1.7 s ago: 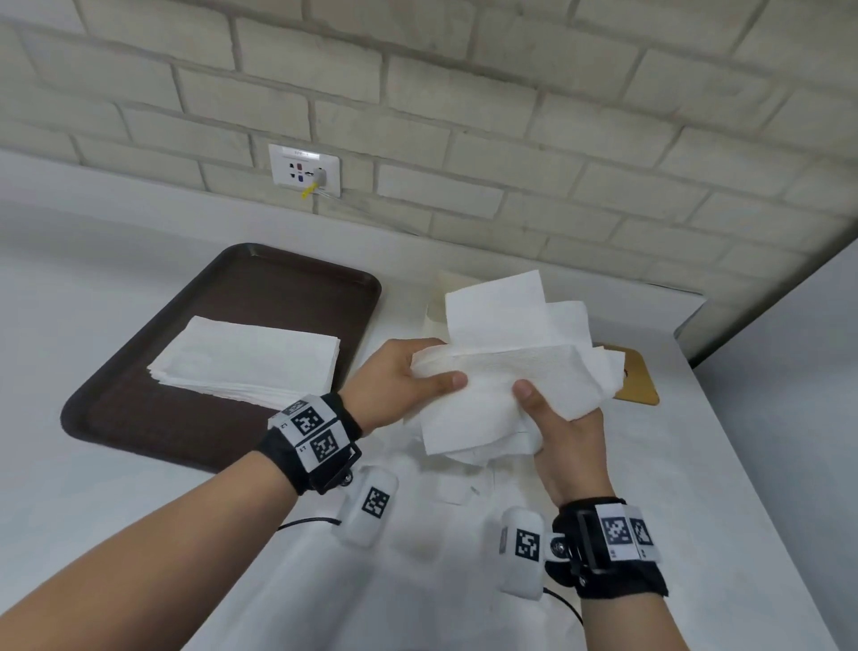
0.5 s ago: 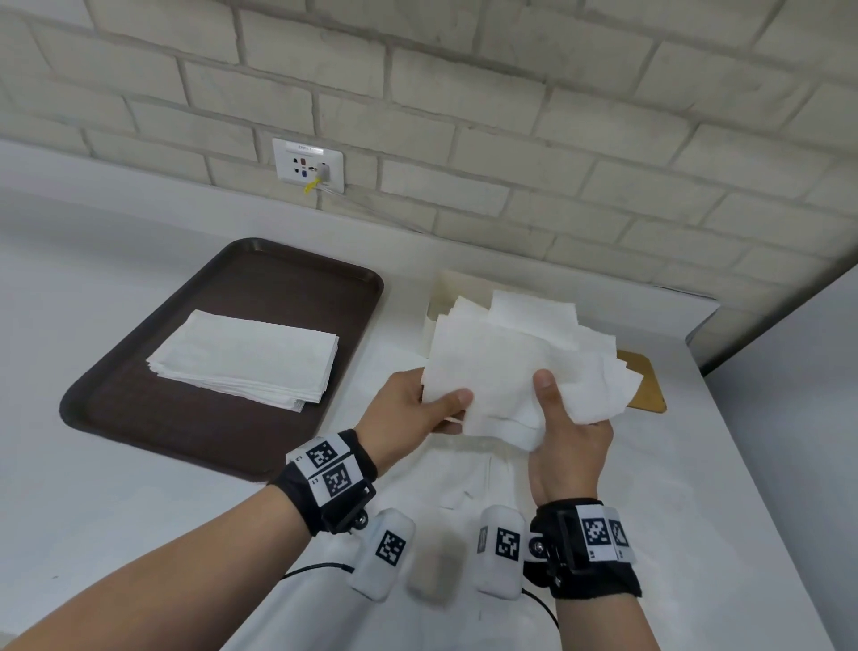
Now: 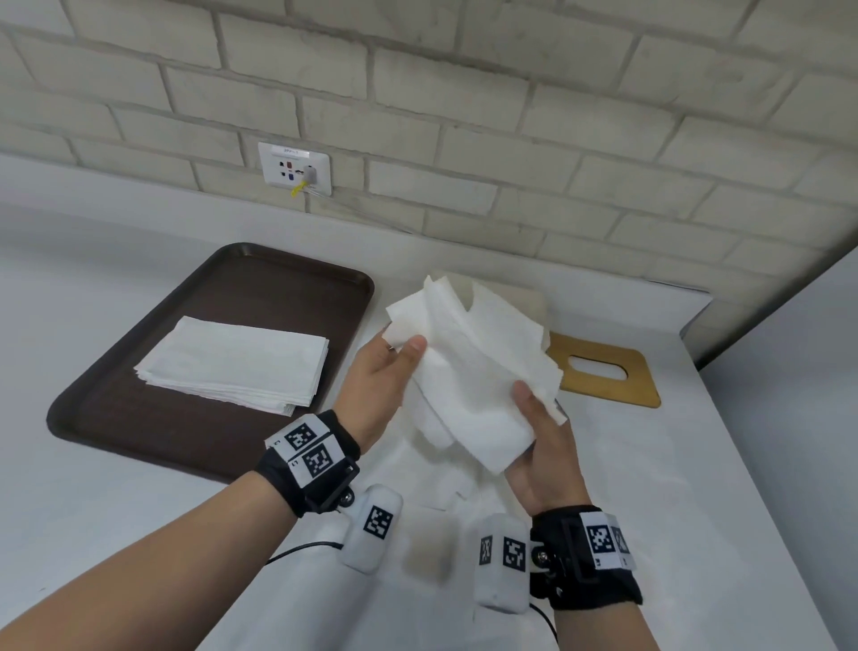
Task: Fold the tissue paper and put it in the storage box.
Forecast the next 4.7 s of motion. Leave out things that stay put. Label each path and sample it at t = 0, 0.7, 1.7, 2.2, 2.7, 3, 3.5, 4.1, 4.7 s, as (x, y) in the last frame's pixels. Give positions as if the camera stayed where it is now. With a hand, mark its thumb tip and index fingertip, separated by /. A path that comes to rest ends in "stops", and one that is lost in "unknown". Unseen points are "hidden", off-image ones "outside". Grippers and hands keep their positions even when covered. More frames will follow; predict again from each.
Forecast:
bunch of white tissues: (476, 369) (624, 358) (488, 380) (487, 390) (493, 390) (501, 393) (481, 407) stops
left hand: (417, 340)/(433, 339) (378, 316)/(387, 309) (425, 323)/(432, 339) (444, 339)/(449, 379) (450, 339)/(463, 364) (436, 337)/(461, 347) (438, 354)/(469, 352) (451, 346)/(481, 358) (437, 341)/(468, 348)
right hand: (510, 386)/(509, 364) (645, 357)/(647, 346) (521, 392)/(526, 381) (520, 386)/(525, 368) (528, 384)/(536, 368) (543, 404)/(546, 388) (507, 392)/(506, 377) (504, 401)/(510, 387) (501, 392)/(508, 384)

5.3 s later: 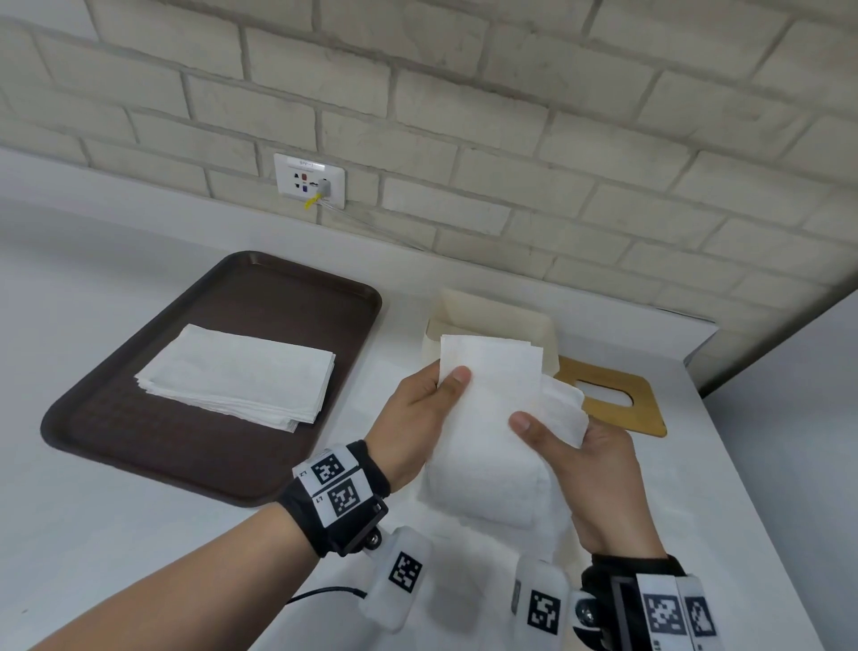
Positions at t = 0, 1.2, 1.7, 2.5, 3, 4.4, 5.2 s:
bunch of white tissues: (492, 427) (496, 430) (528, 417) (470, 401) (488, 418) (552, 460) (528, 486)
left hand: (459, 369)/(481, 373) (462, 351)/(496, 366) (460, 355)/(484, 360) (452, 358)/(475, 351) (473, 364)/(495, 359) (495, 448)/(493, 448) (472, 462)/(476, 440)
right hand: (519, 416)/(524, 405) (513, 397)/(523, 387) (596, 388)/(602, 406) (480, 397)/(521, 364) (491, 472)/(486, 441) (589, 463)/(585, 454) (556, 509)/(555, 501)

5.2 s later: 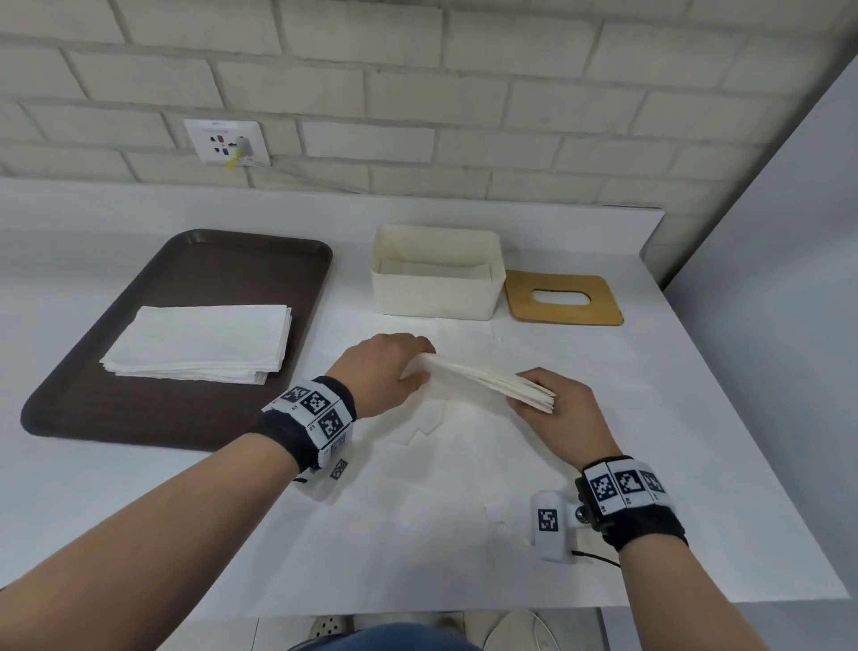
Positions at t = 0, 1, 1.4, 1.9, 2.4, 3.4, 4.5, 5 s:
bunch of white tissues: (483, 383) (530, 350) (544, 332) (523, 280) (453, 232) (430, 261) stops
bunch of white tissues: hidden hidden (407, 385) (407, 385) (407, 385) (382, 363) (407, 308) (434, 366)
left hand: (428, 372)/(431, 354) (510, 353)/(515, 346) (395, 389)/(362, 378) (368, 383)/(351, 357) (353, 388)/(342, 384) (344, 330)/(328, 327) (340, 308)/(342, 281) (362, 365)/(350, 353)
right hand: (512, 398)/(509, 390) (525, 374)/(525, 349) (561, 342)/(555, 330) (544, 288)/(537, 279) (473, 219)/(468, 210) (454, 258)/(440, 248) (418, 301)/(419, 283) (449, 355)/(450, 342)

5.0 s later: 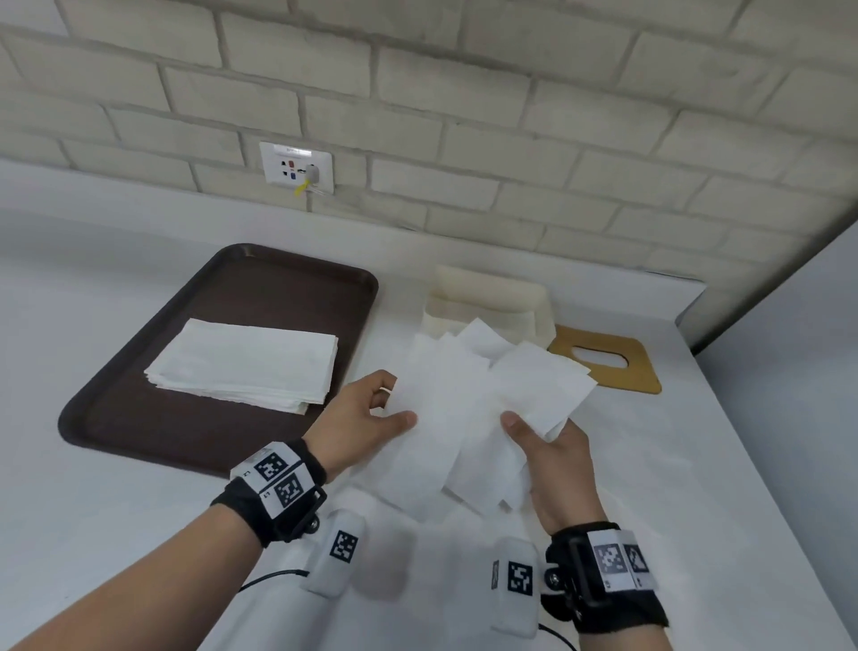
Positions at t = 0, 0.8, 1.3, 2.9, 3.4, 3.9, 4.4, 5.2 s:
bunch of white tissues: (476, 416) (587, 359) (528, 427) (492, 405) (477, 422) (442, 435) (461, 409) (493, 401)
left hand: (419, 415)/(408, 400) (443, 443)/(464, 421) (457, 396)/(484, 392) (441, 363)/(446, 354) (442, 370)/(446, 373) (434, 370)/(429, 375) (421, 344)/(431, 356) (421, 354)/(432, 344)
right hand: (508, 416)/(509, 401) (609, 386)/(609, 347) (561, 443)/(572, 423) (539, 398)/(551, 377) (512, 410)/(517, 381) (465, 433)/(475, 404) (483, 422)/(493, 392) (550, 386)/(560, 365)

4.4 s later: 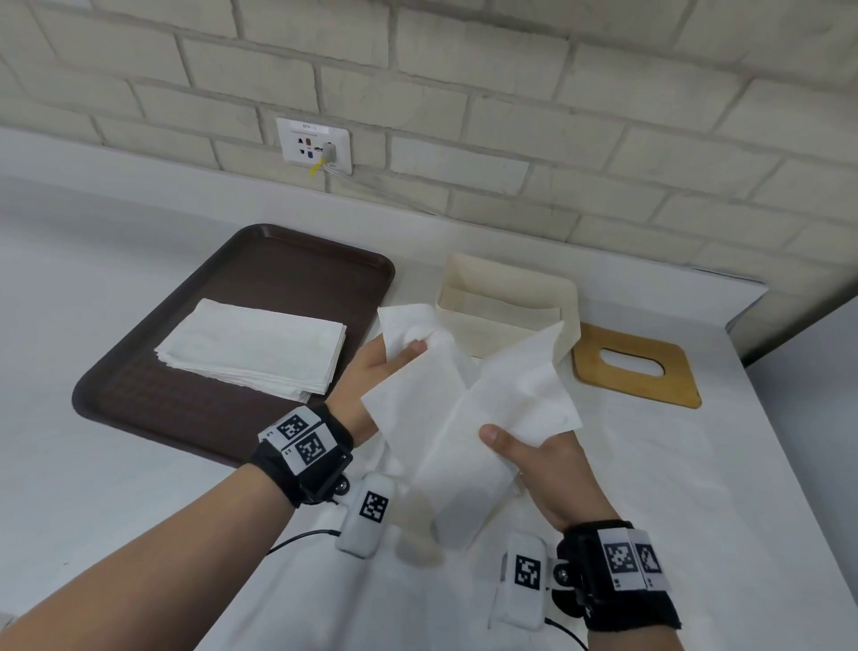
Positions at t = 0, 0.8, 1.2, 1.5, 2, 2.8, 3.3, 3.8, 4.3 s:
bunch of white tissues: (469, 409) (504, 404) (506, 389) (541, 382) (568, 354) (519, 378) (507, 388) (539, 408) (528, 401)
left hand: (423, 340)/(435, 353) (423, 351)/(437, 340) (427, 355)/(426, 357) (431, 348)/(413, 374) (444, 356)/(460, 371) (411, 322)/(456, 316) (433, 320)/(453, 314) (423, 324)/(433, 325) (442, 356)/(461, 343)
right hand: (485, 430)/(501, 396) (564, 396)/(579, 371) (581, 375)/(615, 351) (617, 350)/(652, 341) (629, 360)/(651, 313) (576, 393)/(610, 361) (562, 420)/(575, 375) (616, 410)/(610, 420) (554, 400)/(571, 364)

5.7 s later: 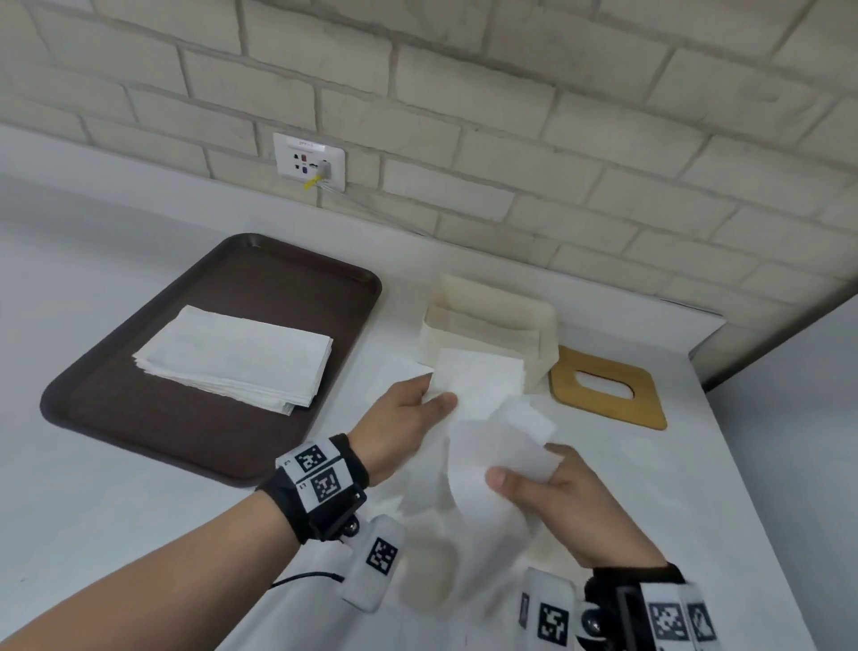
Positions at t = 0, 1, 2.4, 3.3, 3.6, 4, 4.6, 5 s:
bunch of white tissues: (483, 450) (461, 434) (492, 403) (467, 361) (479, 377) (502, 410) (492, 411) (499, 415)
left hand: (451, 394)/(463, 397) (447, 390)/(468, 396) (463, 344)/(484, 357) (441, 311)/(462, 318) (461, 325)/(477, 329) (483, 393)/(490, 375) (480, 409)/(489, 399) (486, 411)/(496, 397)
right hand: (486, 465)/(481, 451) (505, 370)/(492, 365) (515, 372)/(531, 368) (495, 422)/(472, 430) (492, 423)/(486, 424) (502, 425)/(526, 404) (505, 438)/(522, 429) (504, 442)/(523, 424)

